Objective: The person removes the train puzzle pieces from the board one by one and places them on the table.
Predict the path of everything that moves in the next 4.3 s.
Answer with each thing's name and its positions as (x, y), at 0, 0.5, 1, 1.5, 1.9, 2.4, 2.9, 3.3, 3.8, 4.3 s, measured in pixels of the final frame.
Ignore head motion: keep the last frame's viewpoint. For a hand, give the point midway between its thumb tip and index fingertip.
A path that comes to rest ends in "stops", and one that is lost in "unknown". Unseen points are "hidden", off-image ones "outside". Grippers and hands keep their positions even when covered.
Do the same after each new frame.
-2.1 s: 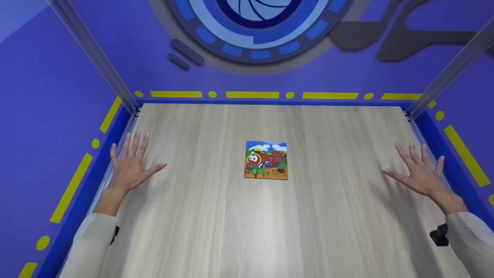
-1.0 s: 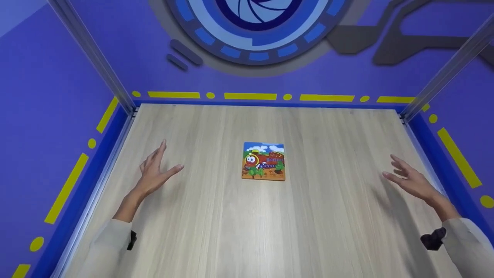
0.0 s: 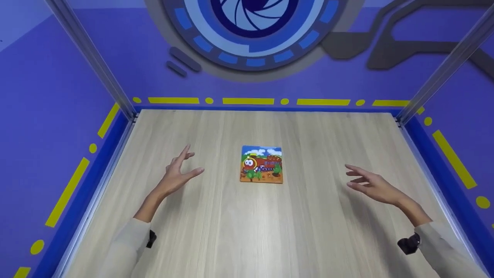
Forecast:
square train puzzle board: (261, 164) (261, 164) (261, 164) (261, 164) (261, 164) (261, 166) (263, 173) stops
left hand: (199, 160) (212, 162) (226, 161) (239, 161) (244, 164) (249, 173) (252, 180) (261, 172) (272, 171) (273, 172)
right hand: (349, 178) (329, 176) (316, 172) (290, 168) (283, 168) (283, 173) (285, 182) (286, 181) (286, 182) (286, 167)

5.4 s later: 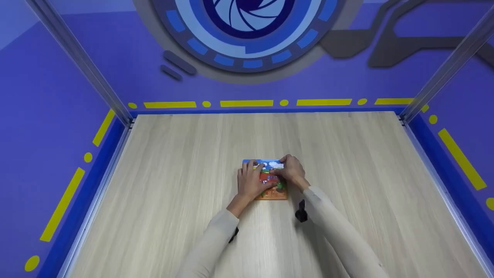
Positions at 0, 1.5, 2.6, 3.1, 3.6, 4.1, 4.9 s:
puzzle piece with cloud and red train roof: (278, 168) (277, 167) (276, 167) (277, 165) (279, 167) (288, 167) (327, 169)
right hand: (279, 169) (279, 170) (279, 168) (279, 167) (280, 168) (292, 165) (332, 167)

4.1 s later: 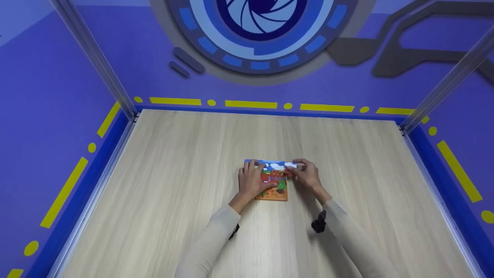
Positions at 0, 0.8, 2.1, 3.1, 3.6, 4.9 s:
puzzle piece with cloud and red train roof: (290, 168) (328, 172) (343, 179) stops
left hand: (274, 177) (274, 177) (274, 178) (264, 177) stops
right hand: (293, 168) (332, 171) (350, 175) (291, 170) (271, 171) (272, 170)

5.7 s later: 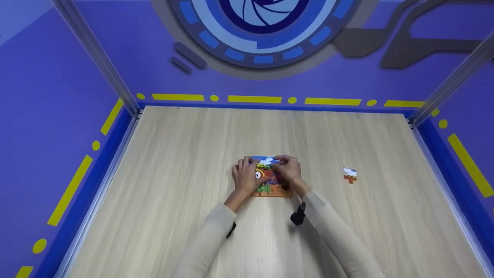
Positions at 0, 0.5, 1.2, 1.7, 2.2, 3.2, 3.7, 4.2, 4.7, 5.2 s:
puzzle piece with blue sky and cloud: (269, 162) (269, 162) (279, 161) (304, 160) (320, 163) (326, 168) stops
left hand: (268, 171) (268, 171) (268, 171) (268, 171) (269, 172) (268, 172) (268, 171) (266, 173) (257, 171) (256, 172)
right hand: (276, 165) (275, 163) (285, 162) (311, 162) (326, 165) (334, 170) (331, 171) (332, 170) (313, 168) (278, 168)

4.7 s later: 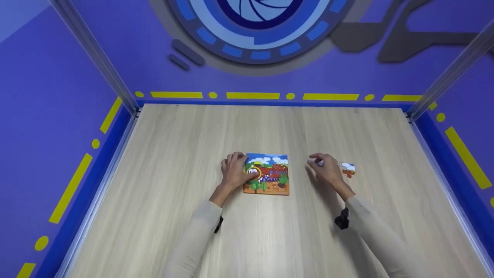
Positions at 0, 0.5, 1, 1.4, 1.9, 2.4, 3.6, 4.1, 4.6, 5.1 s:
puzzle piece with sky and green hill: (253, 161) (253, 161) (253, 161) (252, 160) (253, 160) (254, 160) (261, 160) (278, 159) (297, 159) (302, 162)
right hand: (312, 162) (277, 163) (261, 164) (260, 166) (261, 164) (261, 163) (268, 159) (284, 159) (302, 160) (308, 162)

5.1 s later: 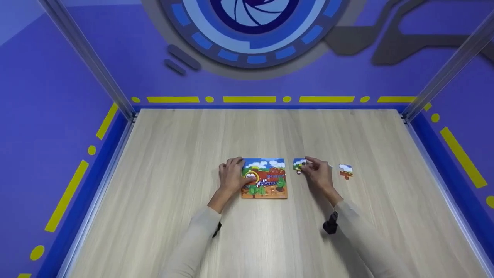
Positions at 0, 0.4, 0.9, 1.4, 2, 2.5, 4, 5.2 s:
puzzle piece with red train carriage: (278, 178) (278, 178) (278, 178) (278, 178) (278, 178) (278, 179) (279, 177) (295, 179)
left hand: (253, 172) (253, 172) (253, 172) (254, 170) (273, 183) stops
right hand: (306, 165) (309, 163) (308, 166) (298, 170) (282, 181) (283, 180) (284, 180) (297, 175)

